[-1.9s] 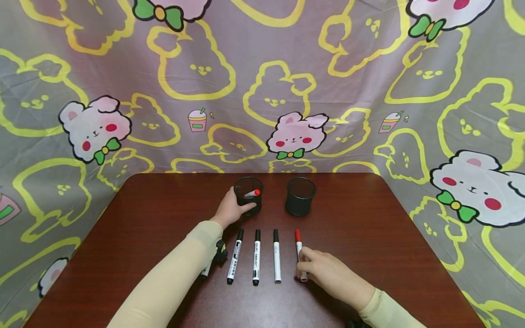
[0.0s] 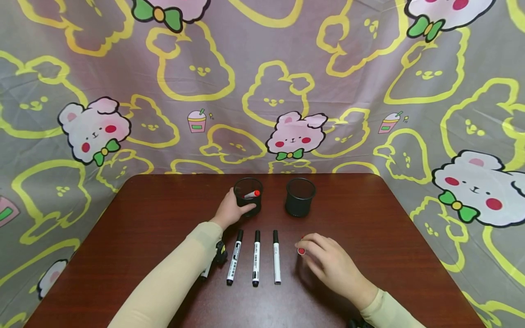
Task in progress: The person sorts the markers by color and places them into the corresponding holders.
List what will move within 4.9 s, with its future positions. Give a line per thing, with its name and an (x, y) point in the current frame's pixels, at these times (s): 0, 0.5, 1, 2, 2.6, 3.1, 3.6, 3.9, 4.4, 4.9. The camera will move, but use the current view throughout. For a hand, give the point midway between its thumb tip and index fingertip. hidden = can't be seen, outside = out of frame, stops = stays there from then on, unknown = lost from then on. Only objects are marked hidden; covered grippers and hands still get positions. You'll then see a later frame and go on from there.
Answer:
white marker with red cap: (301, 248) (303, 245) (305, 243) (308, 240) (310, 236) (311, 234) (313, 225) (314, 223) (314, 220) (313, 216)
right hand: (299, 252) (301, 247) (303, 243) (307, 240) (312, 236) (314, 231) (318, 224) (318, 221) (319, 217) (319, 213)

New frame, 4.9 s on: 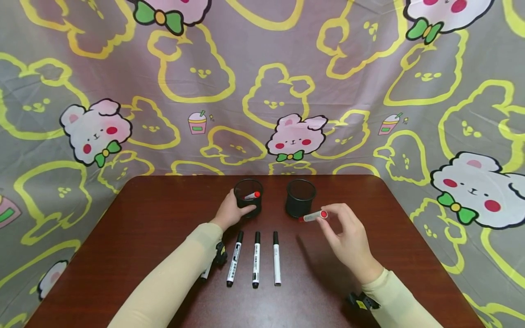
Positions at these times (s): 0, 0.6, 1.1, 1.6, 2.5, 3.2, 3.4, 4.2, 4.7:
white marker with red cap: (313, 217) (308, 211) (302, 206) (295, 197) (280, 188) (272, 186) (270, 187) (266, 188) (263, 189)
right hand: (319, 214) (315, 210) (310, 203) (303, 193) (290, 186) (280, 184) (278, 185) (273, 184) (268, 184)

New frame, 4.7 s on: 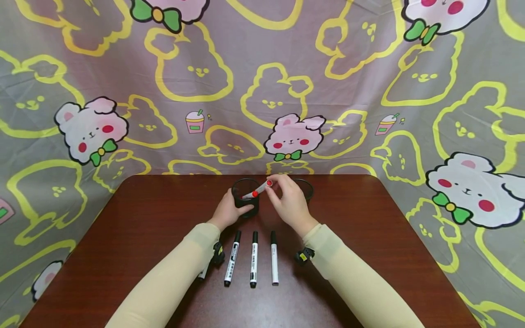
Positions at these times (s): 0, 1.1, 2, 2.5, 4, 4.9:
white marker with red cap: (261, 189) (255, 192) (250, 195) stops
right hand: (266, 184) (259, 189) (255, 192) (254, 193) (265, 197) (272, 209)

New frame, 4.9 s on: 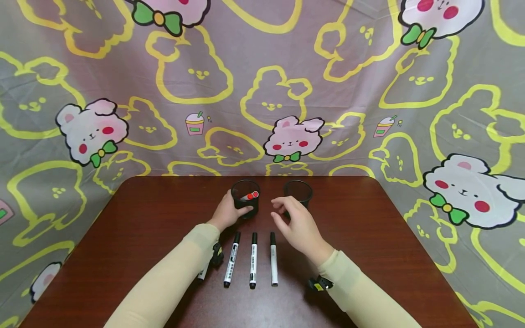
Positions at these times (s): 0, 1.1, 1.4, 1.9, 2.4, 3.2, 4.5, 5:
left hand: (245, 200) (244, 200) (245, 200) (245, 200) (243, 200) (227, 202) (228, 221) (229, 226)
right hand: (271, 209) (285, 223) (288, 225) (290, 226) (294, 224) (302, 220) (309, 221) (312, 215)

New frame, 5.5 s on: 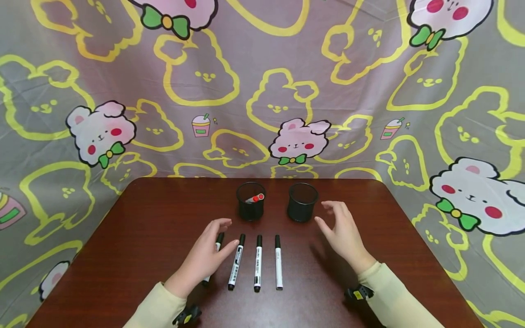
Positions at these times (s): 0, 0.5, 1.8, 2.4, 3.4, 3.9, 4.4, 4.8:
left hand: (233, 232) (238, 239) (247, 251) (252, 256) (252, 259) (248, 258) (232, 251) (219, 253)
right hand: (319, 213) (322, 209) (313, 204) (309, 204) (303, 200) stops

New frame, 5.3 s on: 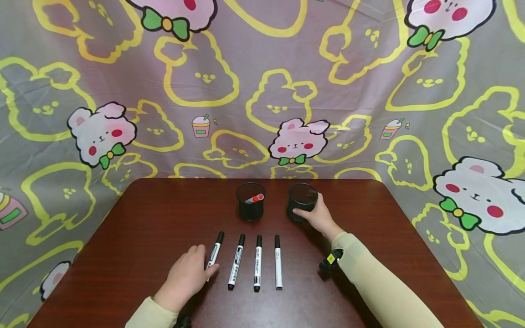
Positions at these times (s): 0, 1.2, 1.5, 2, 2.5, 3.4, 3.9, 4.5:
white marker with black cap: (213, 257) (215, 256) (214, 257) (216, 258) (215, 258) (212, 250) (212, 245) (212, 244)
left hand: (210, 262) (208, 277) (209, 279) (208, 281) (203, 280) (196, 260) (198, 247) (199, 241)

